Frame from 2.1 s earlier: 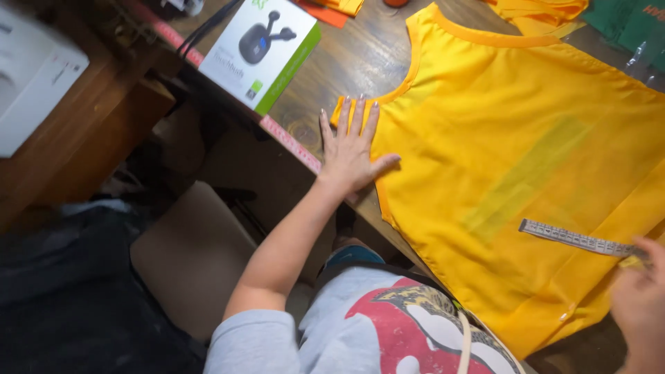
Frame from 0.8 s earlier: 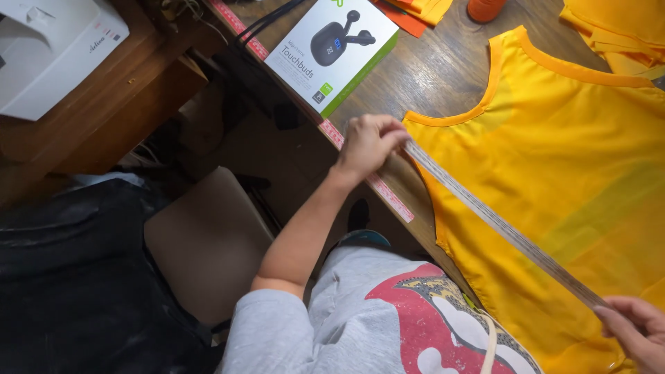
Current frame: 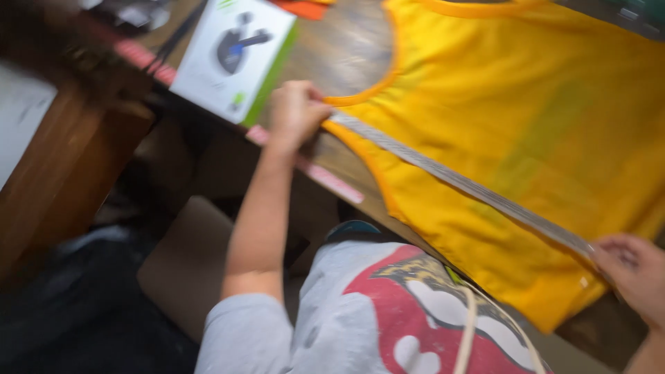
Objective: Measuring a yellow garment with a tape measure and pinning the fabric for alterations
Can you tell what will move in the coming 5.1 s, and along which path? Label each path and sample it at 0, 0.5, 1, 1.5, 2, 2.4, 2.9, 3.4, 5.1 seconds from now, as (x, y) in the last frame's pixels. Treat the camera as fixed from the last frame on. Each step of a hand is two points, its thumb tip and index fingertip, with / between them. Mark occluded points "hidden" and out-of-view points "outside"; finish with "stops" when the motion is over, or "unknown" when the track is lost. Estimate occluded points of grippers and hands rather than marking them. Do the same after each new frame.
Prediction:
yellow sleeveless garment: (514, 140) (514, 140) (514, 140) (514, 140) (514, 140) (514, 140) (514, 140) (514, 140) (488, 151)
tape measure: (488, 197) (519, 226) (526, 233) (529, 237) (526, 240) (559, 242) (556, 239) (537, 239) outside
left hand: (331, 111)/(324, 103) (331, 109)/(321, 100) (330, 107)/(320, 104) (329, 108)/(320, 104) (326, 107)/(317, 104) (326, 107)/(317, 103) (328, 106)/(319, 102) (327, 105)/(318, 102) outside
right hand: (591, 251)/(595, 248) (592, 261)/(594, 260) (587, 264)/(595, 262) (600, 258)/(611, 253) outside (589, 271)/(589, 273) (584, 272)/(582, 275) (609, 279)/(597, 268) outside

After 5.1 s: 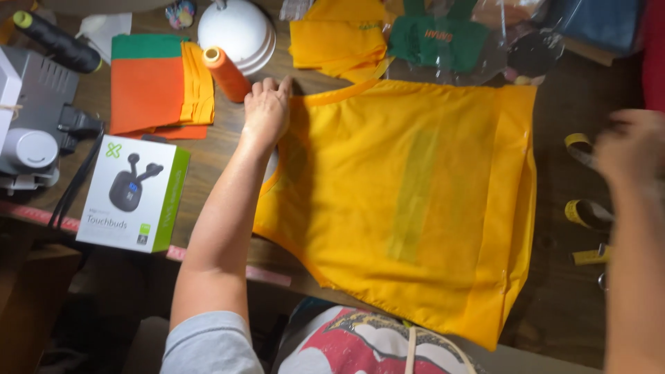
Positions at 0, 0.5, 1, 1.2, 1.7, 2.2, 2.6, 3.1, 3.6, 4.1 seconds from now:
yellow sleeveless garment: (400, 197) (434, 164) (513, 171) (425, 193) (408, 207) (406, 199) (420, 196) (425, 192) (426, 191) (425, 176)
left hand: (280, 101)/(289, 77) (257, 76)/(263, 80) (201, 195)/(214, 198) (241, 237)/(256, 245) (347, 236)/(341, 190) (496, 151)/(516, 126) (504, 136)/(513, 141) (504, 114)/(507, 120) (482, 126)/(501, 128) (517, 180)/(517, 185)
right hand: (610, 137)/(614, 116) (605, 51)/(632, 36) unknown

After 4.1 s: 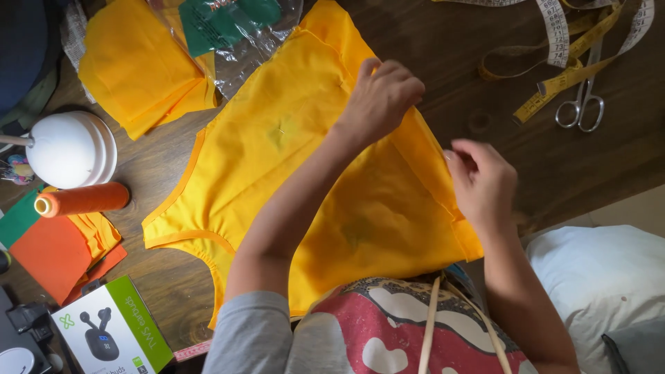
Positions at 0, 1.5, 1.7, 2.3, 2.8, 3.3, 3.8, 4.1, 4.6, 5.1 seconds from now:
yellow sleeveless garment: (317, 166) (320, 167) (320, 167) (323, 185) (330, 188) (315, 183) (320, 177) stops
left hand: (411, 96)/(414, 102) (435, 218)/(449, 173) (442, 201)/(450, 158) (288, 257)/(261, 235) (225, 279)/(226, 290) (350, 211)/(351, 206) (454, 211)/(468, 190) (458, 214)/(468, 194) (454, 196)/(461, 167) (432, 182)/(447, 168)
right hand: (452, 156)/(453, 148) (444, 243)/(452, 220) (464, 246)/(471, 231) (500, 240)/(507, 239) (493, 226)/(500, 215) (469, 221)/(475, 214) (470, 255)/(473, 249) (466, 229)/(472, 218) (445, 222)/(460, 195) (448, 232)/(464, 205)

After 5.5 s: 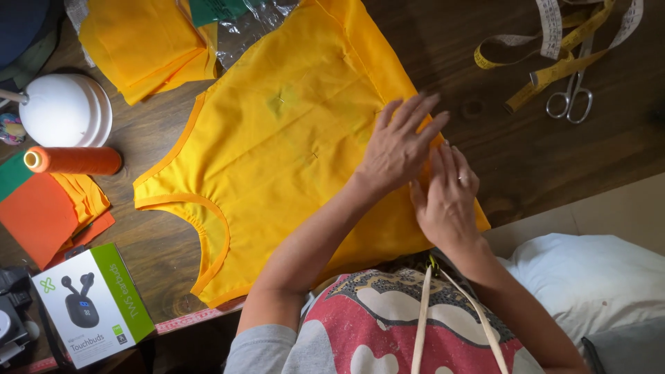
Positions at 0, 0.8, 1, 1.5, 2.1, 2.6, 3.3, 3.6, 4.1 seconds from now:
yellow sleeveless garment: (306, 149) (306, 149) (306, 149) (306, 149) (306, 149) (306, 149) (330, 156) stops
left hand: (428, 136)/(445, 118) (444, 149)/(441, 120) (449, 148)/(450, 115) (452, 176)/(447, 110) (455, 176)/(449, 105) (457, 175)/(448, 99) (428, 138)/(431, 121) (430, 139)/(431, 126) (441, 142)/(431, 135)
right hand: (413, 178)/(434, 150) (410, 201)/(434, 160) (416, 210)/(439, 161) outside outside (463, 3)/(482, 2) (459, 141)/(463, 152) (453, 143)/(456, 157) (453, 144)/(453, 157)

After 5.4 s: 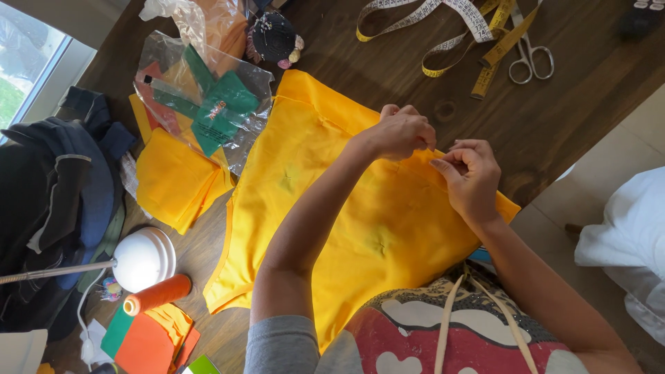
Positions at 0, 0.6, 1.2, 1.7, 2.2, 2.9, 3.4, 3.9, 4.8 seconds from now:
yellow sleeveless garment: (345, 210) (343, 212) (332, 209) (332, 204) (330, 201) (338, 210) (337, 206) (330, 207) (330, 207)
left hand: (428, 149)/(430, 150) (385, 135)/(372, 104) (336, 127)/(324, 78) (294, 100)/(298, 99) (346, 96)/(353, 76) (324, 106)/(314, 85) (297, 68)/(290, 66) (357, 102)/(317, 83) (355, 101)/(312, 76)
right hand: (434, 157)/(445, 158) (430, 166)/(434, 156) (371, 192)/(382, 137) (353, 182)/(362, 131) (349, 180)/(360, 131) (352, 180)/(360, 126) (349, 178)/(358, 124) (345, 179)/(352, 124) (283, 27)/(287, 20)

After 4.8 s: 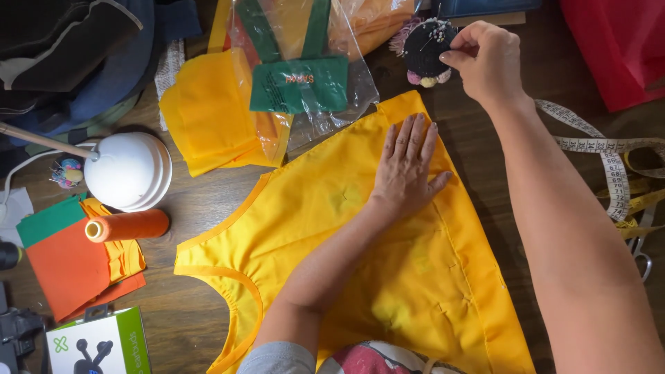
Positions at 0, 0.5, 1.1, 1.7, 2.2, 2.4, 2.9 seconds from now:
left hand: (450, 174)/(434, 125) (436, 150)/(431, 127) (430, 142)/(432, 131) (433, 135)/(431, 129) stops
right hand: (441, 55)/(451, 52) (455, 146)/(466, 155) (447, 153)/(447, 160) (448, 151)/(446, 158) (449, 153)/(448, 159) (448, 153)/(444, 159) (445, 153)/(442, 159)

